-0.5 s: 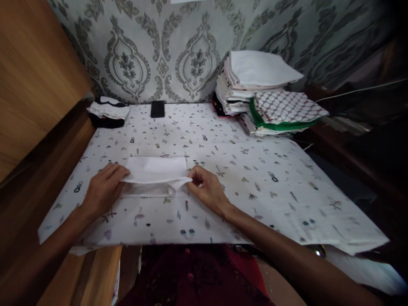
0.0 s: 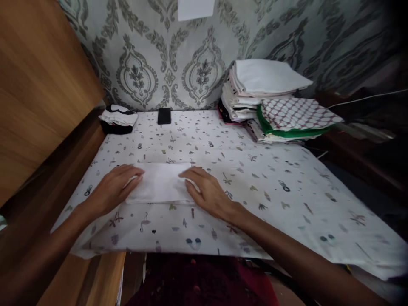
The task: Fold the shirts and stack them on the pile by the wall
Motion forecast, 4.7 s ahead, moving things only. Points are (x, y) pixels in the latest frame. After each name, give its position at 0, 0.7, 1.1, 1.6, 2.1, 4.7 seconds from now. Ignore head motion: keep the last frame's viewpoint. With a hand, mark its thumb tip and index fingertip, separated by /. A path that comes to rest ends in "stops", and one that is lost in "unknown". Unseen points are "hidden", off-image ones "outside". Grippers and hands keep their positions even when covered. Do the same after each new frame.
plain white folded shirt: (161, 183) (164, 183) (158, 186) (161, 186) (271, 133) hidden
white T-shirt with black print: (119, 116) (119, 116) (119, 116) (119, 116) (119, 116) (125, 109)
left hand: (142, 180)/(146, 173) (153, 179)/(149, 165) (147, 171)/(142, 170) (147, 181)/(144, 175) (261, 124)/(256, 119) (114, 102)/(117, 104)
right hand: (185, 182)/(176, 177) (173, 175)/(177, 161) (186, 171)/(189, 168) (188, 174)/(196, 178) (323, 115)/(316, 122) unknown

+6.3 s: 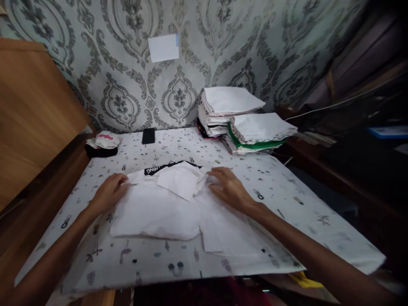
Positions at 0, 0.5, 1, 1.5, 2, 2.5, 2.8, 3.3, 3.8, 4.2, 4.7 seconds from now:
white T-shirt with black print: (175, 204) (168, 206) (168, 183) (166, 182) (166, 208) (172, 207) (174, 201) (175, 204) (180, 203) (170, 201) (165, 200)
left hand: (127, 184)/(127, 182) (119, 171)/(119, 172) (119, 159)/(115, 158) (130, 212)/(132, 201) unknown
right hand: (211, 185)/(206, 175) (195, 168)/(191, 169) (200, 152)/(202, 147) (221, 196)/(229, 201) (233, 250)/(233, 258) (223, 185)/(224, 183) (228, 188)/(230, 191) (231, 188)/(230, 188) (212, 165)/(207, 161) (185, 159)/(186, 152) (184, 160)/(184, 154)

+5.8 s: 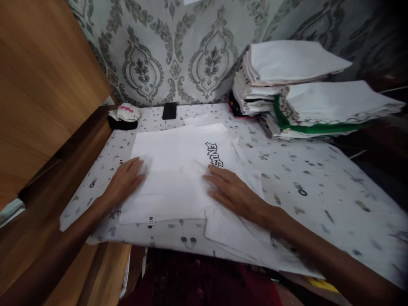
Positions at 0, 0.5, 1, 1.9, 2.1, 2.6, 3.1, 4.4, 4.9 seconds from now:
white T-shirt with black print: (178, 174) (184, 174) (184, 175) (181, 175) (182, 174) (181, 175) (183, 182) stops
left hand: (144, 173)/(145, 165) (125, 220)/(146, 217) (146, 208)/(148, 210) (148, 136)/(147, 130) (153, 131)/(152, 130) (146, 132)/(146, 135) (141, 154)/(145, 155) (152, 154)/(150, 155) (142, 142)/(140, 145)
right hand: (212, 189)/(204, 177) (249, 242)/(240, 245) (246, 240)/(247, 245) (213, 117)/(213, 115) (208, 119)/(207, 114) (219, 104)/(222, 99) (238, 157)/(231, 156) (235, 133)/(232, 132) (212, 141)/(209, 135)

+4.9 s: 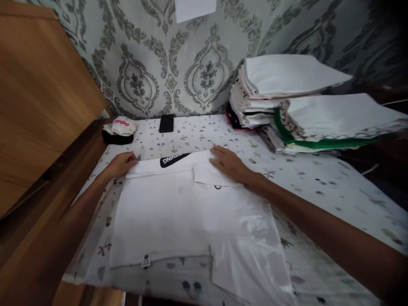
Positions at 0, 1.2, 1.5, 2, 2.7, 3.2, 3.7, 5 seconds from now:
white T-shirt with black print: (182, 208) (177, 209) (176, 208) (181, 205) (187, 206) (182, 203) (186, 217) (184, 191)
left hand: (138, 160)/(136, 162) (150, 189)/(154, 180) (141, 181)/(142, 170) (145, 165)/(146, 153) (154, 174)/(152, 159) (147, 185)/(144, 166) (133, 247)/(147, 223) (130, 200)/(124, 187)
right hand: (213, 159)/(209, 151) (139, 157)/(140, 163) (139, 170)/(132, 169) (166, 169)/(162, 159) (215, 155)/(221, 146) (210, 177)/(209, 162) (299, 262)/(276, 233) (256, 175)/(256, 177)

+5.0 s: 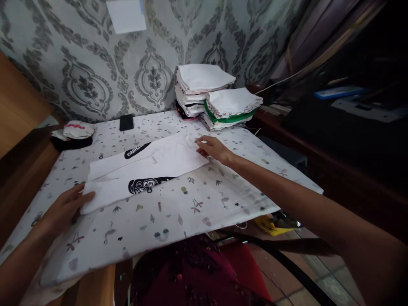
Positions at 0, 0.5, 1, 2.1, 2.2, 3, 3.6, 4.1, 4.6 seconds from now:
white T-shirt with black print: (147, 168) (147, 169) (155, 165) (153, 161) (153, 161) (148, 164) (145, 167) (142, 167) (148, 161)
left hand: (96, 188)/(88, 184) (101, 187)/(98, 185) (116, 171)/(113, 159) (195, 166)/(197, 159) (183, 159)/(186, 154) (111, 182)/(106, 184) (97, 187)/(96, 183) (124, 187)/(122, 170) (162, 164)/(162, 146)
right hand: (195, 144)/(196, 145) (204, 159)/(201, 154) (220, 140)/(216, 144) (209, 161)/(208, 163) (209, 161)/(208, 163) (185, 160)/(185, 160) (159, 174)/(154, 162) (162, 167)/(156, 154) (166, 166)/(159, 155)

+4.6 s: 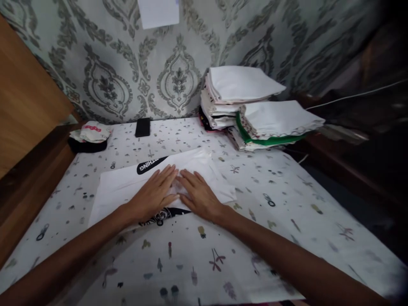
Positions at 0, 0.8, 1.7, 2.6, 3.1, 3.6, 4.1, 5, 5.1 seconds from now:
left hand: (177, 196)/(179, 170) (187, 192)/(189, 171) (162, 192)/(163, 176) (161, 183)/(155, 171) (131, 188)/(125, 174) (116, 179)/(105, 163) (117, 185)/(113, 167) (95, 183)/(93, 173) (96, 173)/(94, 169)
right hand: (181, 194)/(174, 178) (194, 174)/(190, 165) (163, 173)/(162, 164) (159, 170)/(154, 170) (155, 175)/(149, 177) (165, 168)/(160, 160) (207, 160)/(200, 152) (161, 230)/(157, 228) (124, 247)/(124, 240)

